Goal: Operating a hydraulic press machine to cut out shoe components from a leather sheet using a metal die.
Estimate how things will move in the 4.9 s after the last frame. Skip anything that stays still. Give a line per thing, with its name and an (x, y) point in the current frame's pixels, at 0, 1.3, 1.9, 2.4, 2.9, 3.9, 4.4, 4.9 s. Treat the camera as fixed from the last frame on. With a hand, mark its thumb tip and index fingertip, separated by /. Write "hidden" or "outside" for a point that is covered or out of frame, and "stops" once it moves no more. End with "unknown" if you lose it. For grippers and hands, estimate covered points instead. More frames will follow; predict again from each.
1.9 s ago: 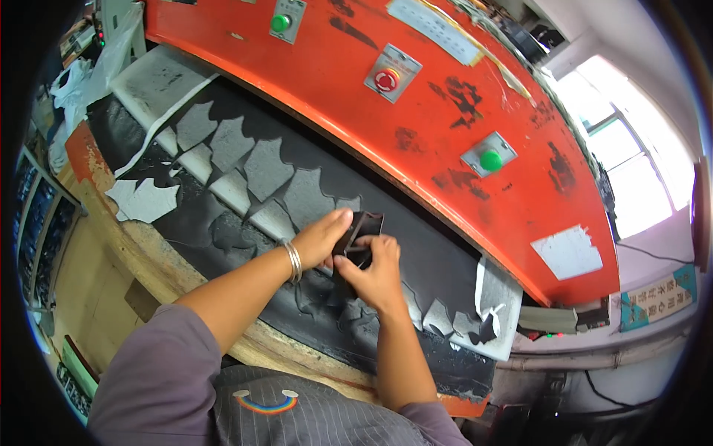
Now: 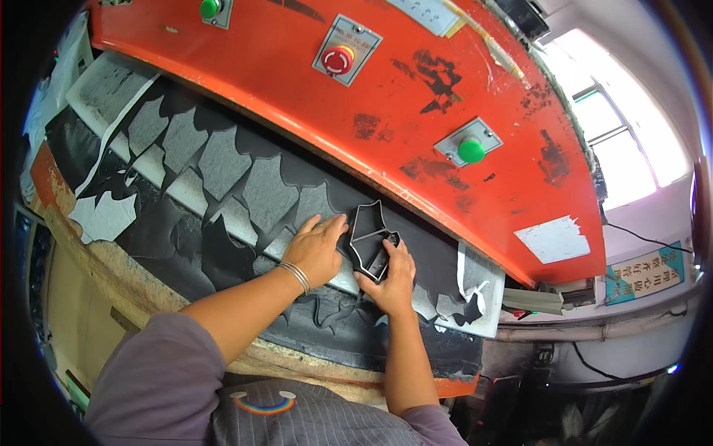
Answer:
metal cutting die: (371, 240) hidden (364, 248) (389, 345) (403, 256) (404, 263) (398, 253) (400, 256)
light grey cut leather piece: hidden hidden hidden (368, 316) (274, 337) stops
sliding press table with wooden edge: (262, 312) (262, 267) (274, 317) stops
left hand: (333, 250)/(341, 214) (312, 330)/(309, 333) (331, 266)/(331, 258) (368, 314)/(351, 322) (273, 290)/(247, 270) (369, 274)/(376, 233) (360, 264)/(372, 226) (363, 269)/(373, 234)
right hand: (358, 275)/(388, 241) (311, 365)/(321, 340) (348, 277)/(379, 242) (386, 352)/(380, 326) (391, 280)/(409, 255) (390, 296)/(418, 263) (386, 288)/(430, 252) (387, 291)/(428, 256)

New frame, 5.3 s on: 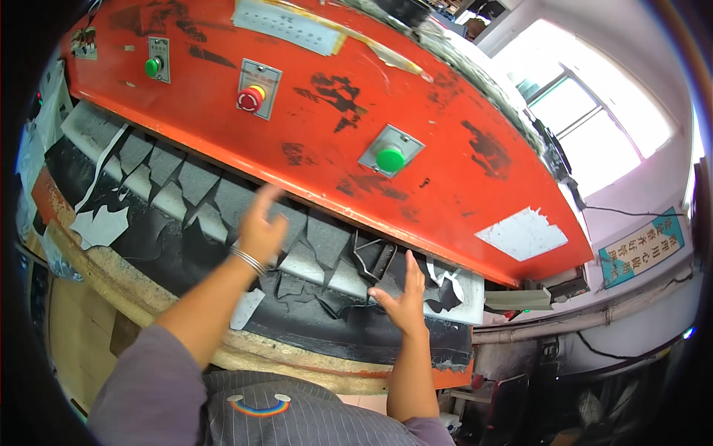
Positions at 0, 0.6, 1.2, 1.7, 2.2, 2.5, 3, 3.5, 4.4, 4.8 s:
metal cutting die: (373, 255) (373, 255) (373, 255) (373, 255) (380, 303) (412, 287) (407, 265) stops
black cut leather piece: hidden hidden hidden hidden hidden (365, 373) (344, 359) stops
sliding press table with wooden edge: (256, 316) (256, 316) (277, 278) (296, 342) stops
left hand: (273, 212)/(270, 177) (126, 66)/(105, 67) (307, 327)/(313, 321) (326, 295)/(328, 293) (371, 265)/(362, 278) (377, 346)/(352, 356) (359, 312)/(349, 307) (388, 282)/(385, 254) (377, 280)/(386, 253) (376, 289)/(383, 262)
right hand: (364, 291)/(407, 249) (377, 192)/(404, 190) (303, 355)/(319, 339) (351, 305)/(372, 272) (379, 311)/(377, 292) (405, 307)/(410, 280) (410, 288)/(409, 261) (414, 294)/(435, 268) (406, 291)/(421, 279) (414, 287)/(426, 272)

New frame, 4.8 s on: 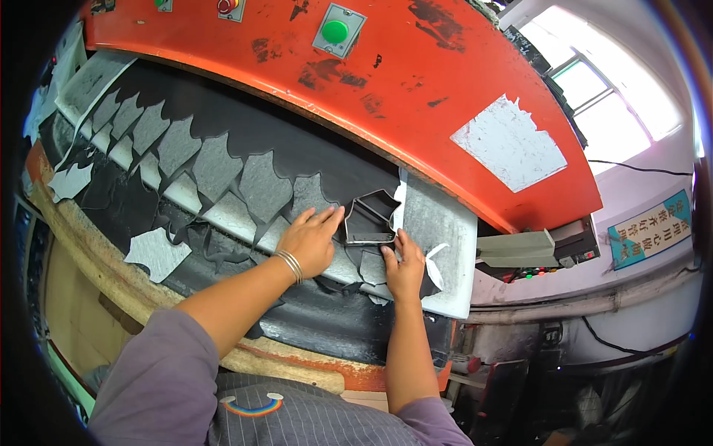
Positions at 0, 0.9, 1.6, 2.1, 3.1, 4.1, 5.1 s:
metal cutting die: (371, 219) (373, 215) (371, 213) (371, 210) hidden (377, 210) (359, 330)
black cut leather piece: (257, 322) (257, 322) (257, 322) (257, 322) (257, 322) (274, 279) (202, 272)
sliding press table with wooden edge: (228, 295) (228, 295) (228, 295) (228, 295) (228, 295) (212, 259) (242, 267)
left hand: (328, 241)/(340, 207) (329, 227)/(337, 191) (325, 224)/(332, 190) (326, 222)/(332, 188) outside/(100, 15) (266, 296)/(272, 253) (347, 323)/(353, 309)
right hand: (384, 249)/(401, 231) (378, 249)/(406, 227) (376, 248)/(399, 227) (377, 245)/(400, 223) (281, 49)/(314, 43) (253, 348)/(271, 331) (351, 340)/(351, 310)

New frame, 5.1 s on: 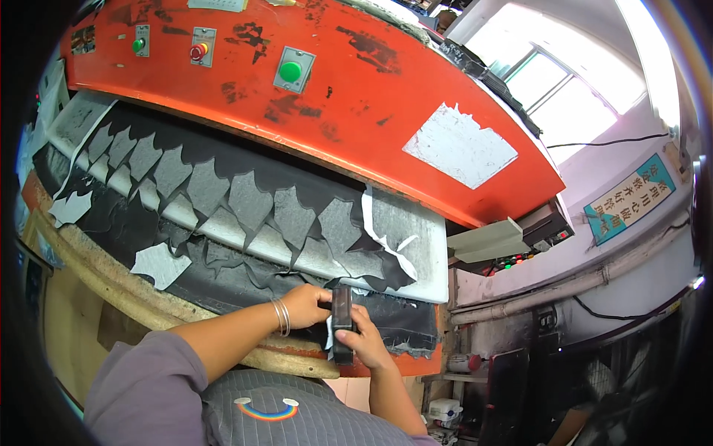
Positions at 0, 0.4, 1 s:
metal cutting die: (342, 323) (296, 329) (219, 323)
black cut leather piece: (202, 283) (180, 281) (133, 258)
black cut leather piece with pale backing: (330, 329) (178, 258) (139, 237)
left hand: (332, 322)/(336, 310) (186, 274)/(173, 245) (133, 248)/(127, 231)
right hand: (336, 335)/(335, 310) (299, 359)/(298, 318) (181, 294)/(198, 259)

